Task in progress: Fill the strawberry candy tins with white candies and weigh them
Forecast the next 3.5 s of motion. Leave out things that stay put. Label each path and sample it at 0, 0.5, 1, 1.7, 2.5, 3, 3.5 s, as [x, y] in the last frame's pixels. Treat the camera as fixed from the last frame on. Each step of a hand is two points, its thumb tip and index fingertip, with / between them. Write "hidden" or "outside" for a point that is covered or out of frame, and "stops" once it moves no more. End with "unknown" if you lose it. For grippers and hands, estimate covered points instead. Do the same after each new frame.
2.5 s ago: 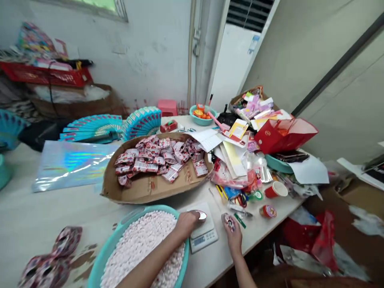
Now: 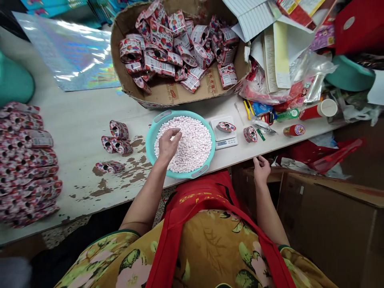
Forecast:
strawberry candy tin: [226, 127] [229, 128] [140, 138] [128, 164] stops
strawberry candy tin: [250, 134] [250, 134] [240, 131] [225, 125] [225, 125] [211, 133] [192, 139]
left hand: [180, 133]/[180, 131] [222, 131]/[226, 128] [152, 142]/[147, 141] [154, 154]/[146, 150] [189, 143]/[188, 141] [168, 123]/[179, 135] [163, 126]/[175, 131]
right hand: [255, 158]/[258, 156] [251, 150]/[260, 146] unknown

